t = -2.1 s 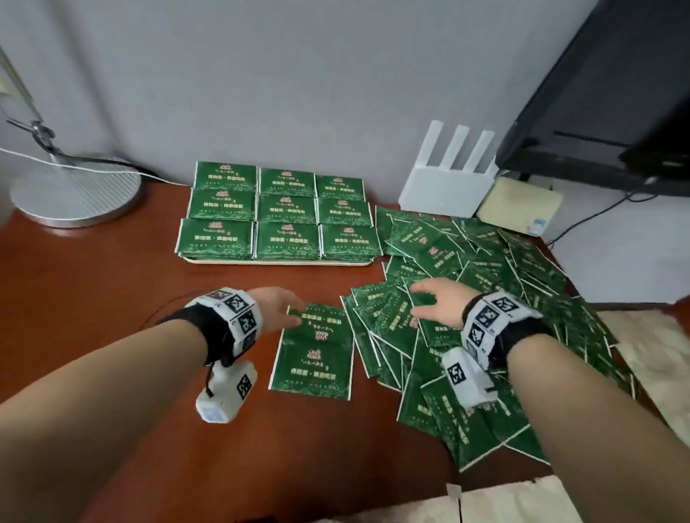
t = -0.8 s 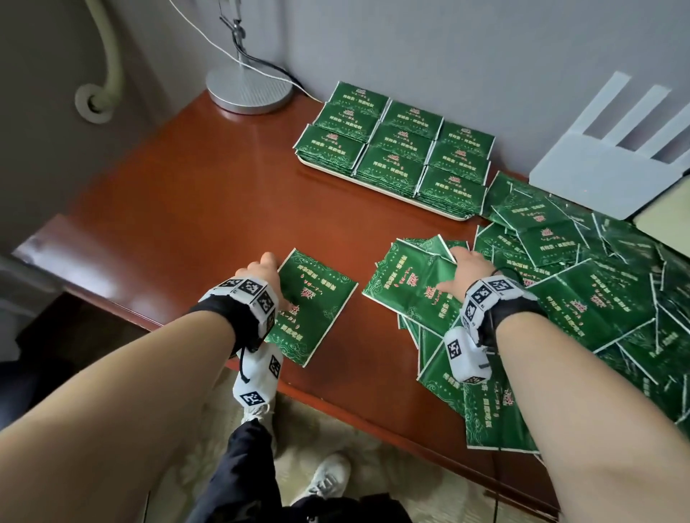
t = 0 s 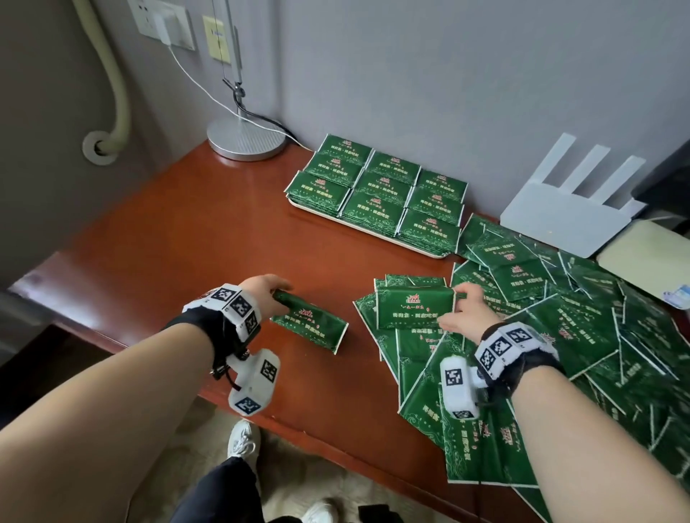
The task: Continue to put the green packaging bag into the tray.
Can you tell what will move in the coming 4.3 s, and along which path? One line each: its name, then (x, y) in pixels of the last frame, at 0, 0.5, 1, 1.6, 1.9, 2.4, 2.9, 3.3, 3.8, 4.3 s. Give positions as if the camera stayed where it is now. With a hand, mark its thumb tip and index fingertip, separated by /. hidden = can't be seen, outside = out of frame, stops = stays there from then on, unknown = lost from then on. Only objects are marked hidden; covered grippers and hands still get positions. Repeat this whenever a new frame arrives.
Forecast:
green packaging bag: (309, 320) (320, 310) (329, 272) (324, 159) (323, 146) (329, 165) stops
green packaging bag: (415, 307) (413, 306) (424, 274) (443, 177) (448, 155) (447, 177) (446, 186) stops
left hand: (285, 308)/(294, 283) (297, 302)/(295, 295) (302, 277)/(301, 266) (303, 155)/(302, 155) (305, 142)/(303, 145) (313, 158)/(309, 157) (309, 158)/(309, 157) (310, 157)/(310, 157) (312, 155)/(308, 157) (345, 170)/(347, 164)
right hand: (441, 322)/(450, 290) (437, 308)/(436, 298) (447, 280)/(449, 284) (467, 180)/(471, 184) (471, 155)/(475, 160) (465, 173)/(466, 180) (466, 191)/(472, 187) (465, 191)/(464, 190) (463, 192)/(462, 194) (468, 151)/(476, 147)

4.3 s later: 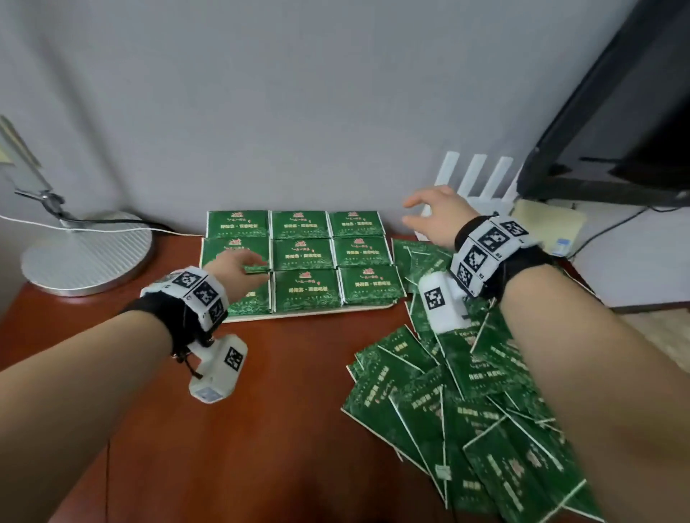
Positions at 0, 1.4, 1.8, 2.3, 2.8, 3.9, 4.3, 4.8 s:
green packaging bag: hidden (286, 493) (276, 496) (265, 509) (292, 471) (300, 406) (300, 353) (271, 330)
green packaging bag: hidden (411, 439) (404, 421) (400, 411) (399, 407) (367, 385) (344, 377) (366, 318)
left hand: (271, 275)/(266, 261) outside/(263, 471) outside/(261, 508) outside (269, 496)/(254, 476) (305, 402)/(303, 413) (303, 372)/(295, 384) (253, 340)/(252, 301)
right hand: (403, 218)/(403, 206) (441, 480)/(384, 468) (422, 453)/(424, 385) (430, 414)/(414, 390) (427, 409)/(416, 391) (397, 374)/(410, 385) (373, 362)/(372, 364) (395, 319)/(396, 321)

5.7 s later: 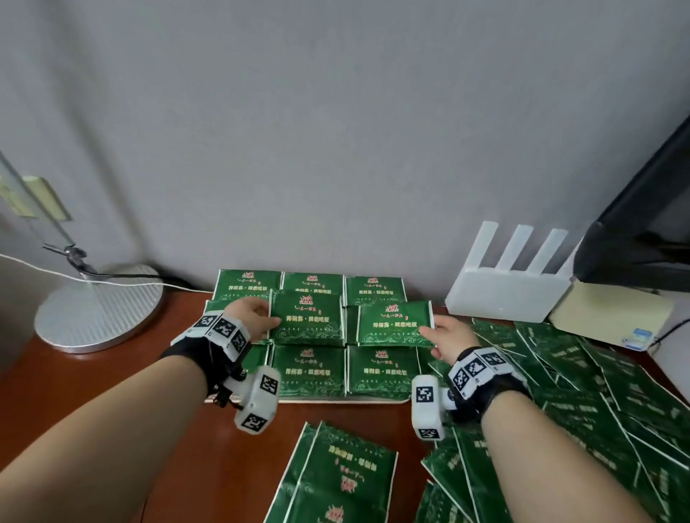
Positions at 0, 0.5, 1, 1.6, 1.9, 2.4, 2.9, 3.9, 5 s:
green packaging bag: (395, 324) (381, 326) stops
left hand: (281, 320)/(277, 319) (281, 319)/(277, 324) (280, 322)/(274, 317) (270, 390)/(279, 373) outside outside outside outside outside
right hand: (420, 325)/(425, 319) (416, 330)/(416, 327) (414, 331)/(411, 327) (433, 378)/(431, 365) outside outside outside outside/(387, 513) outside/(410, 518)

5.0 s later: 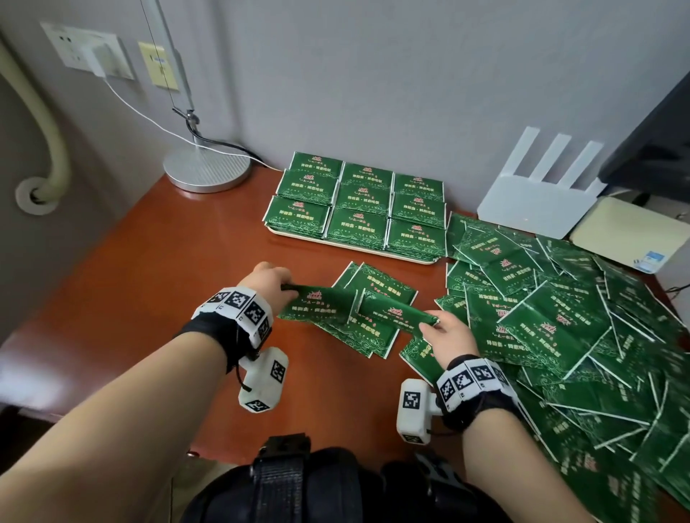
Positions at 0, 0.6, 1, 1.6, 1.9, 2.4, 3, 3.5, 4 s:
green packaging bag: (318, 304) (323, 308) (300, 233) (298, 214) (297, 219) (300, 221) (298, 214) stops
green packaging bag: (397, 314) (400, 312) (407, 247) (367, 225) (360, 227) stops
green packaging bag: (345, 276) (345, 276) (345, 276) (345, 276) (345, 276) (345, 276) (345, 276) (337, 304) (331, 280)
green packaging bag: (379, 287) (379, 287) (379, 287) (379, 287) (379, 287) (379, 287) (366, 301) (371, 310) (366, 301)
left hand: (295, 288)/(292, 285) (295, 316)/(293, 305) (277, 238)/(275, 237) (277, 210)/(272, 206) (269, 209)/(269, 203) (274, 209)/(270, 202) (325, 270)/(326, 259) (340, 316)/(340, 283) (323, 293)/(335, 274)
right hand: (422, 323)/(421, 314) (419, 327)/(419, 331) (428, 259)/(426, 259) (388, 219)/(380, 221) (382, 221)/(374, 223) (385, 222)/(373, 226) (392, 294)/(390, 292) (384, 329)/(409, 302) (390, 308)/(400, 282)

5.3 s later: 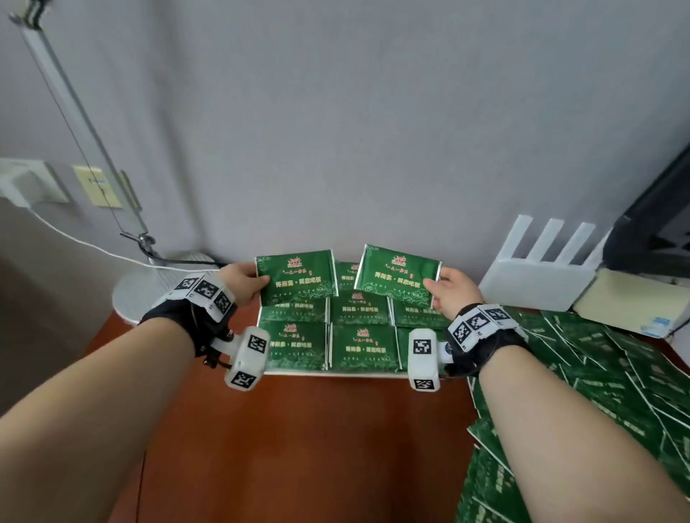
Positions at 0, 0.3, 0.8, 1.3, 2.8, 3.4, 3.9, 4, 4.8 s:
green packaging bag: (398, 275) (376, 260) (359, 272) stops
green packaging bag: (540, 444) (540, 444) (540, 444) (540, 444) (540, 444) (529, 449) (535, 452) (526, 453) (502, 491)
green packaging bag: (608, 439) (608, 439) (608, 439) (608, 439) (608, 439) (598, 451) (607, 451) (611, 449) (606, 483)
left hand: (266, 277)/(267, 281) (268, 258)/(268, 262) (274, 267)/(271, 268) (273, 267)/(272, 265) (477, 489)/(473, 463) (545, 466)/(499, 421) (530, 461)/(520, 450) (515, 462)/(509, 450) (492, 496)/(481, 485)
right hand: (424, 278)/(422, 273) (396, 261)/(397, 258) (382, 268)/(386, 269) (374, 272)/(382, 264) (614, 512)/(606, 454) (633, 489)/(632, 448) (664, 479)/(651, 425) (670, 479)/(662, 419) (654, 488)/(631, 470)

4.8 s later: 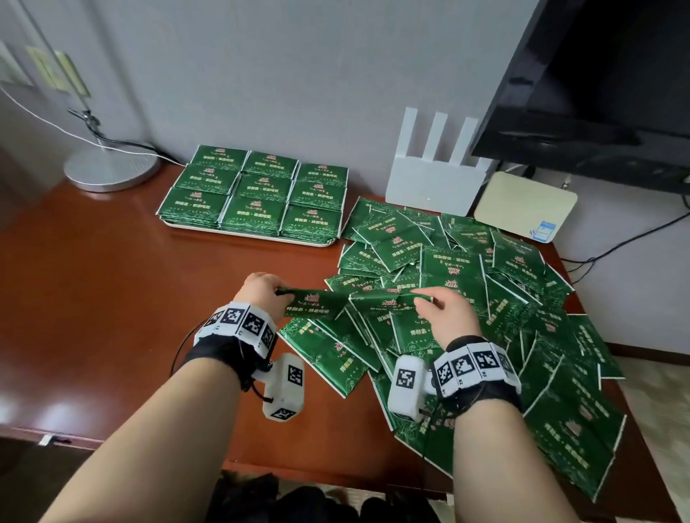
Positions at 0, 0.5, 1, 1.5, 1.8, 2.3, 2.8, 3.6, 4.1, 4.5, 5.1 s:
green packaging bag: (313, 303) (324, 258) (330, 245) (260, 204) (205, 170) (201, 155) (218, 157) (222, 161) (216, 154) stops
green packaging bag: (390, 301) (360, 288) (334, 282) (329, 222) (316, 175) (315, 155) (323, 170) (326, 177) (321, 171) stops
left hand: (290, 294)/(290, 291) (297, 254)/(318, 259) (309, 251)/(309, 261) (241, 208)/(238, 178) (189, 169)/(184, 171) (183, 147)/(186, 152) (197, 147)/(198, 145) (197, 154)/(199, 151) (194, 131)/(183, 125) (254, 157)/(256, 136) (388, 332)/(394, 298)
right hand: (416, 298)/(409, 290) (390, 268)/(387, 259) (376, 252)/(369, 252) (347, 224)/(347, 228) (332, 174)/(338, 176) (329, 149)/(333, 155) (339, 165)/(345, 168) (349, 177)/(349, 175) (340, 158)/(354, 153) (382, 158)/(399, 136) (458, 321)/(472, 302)

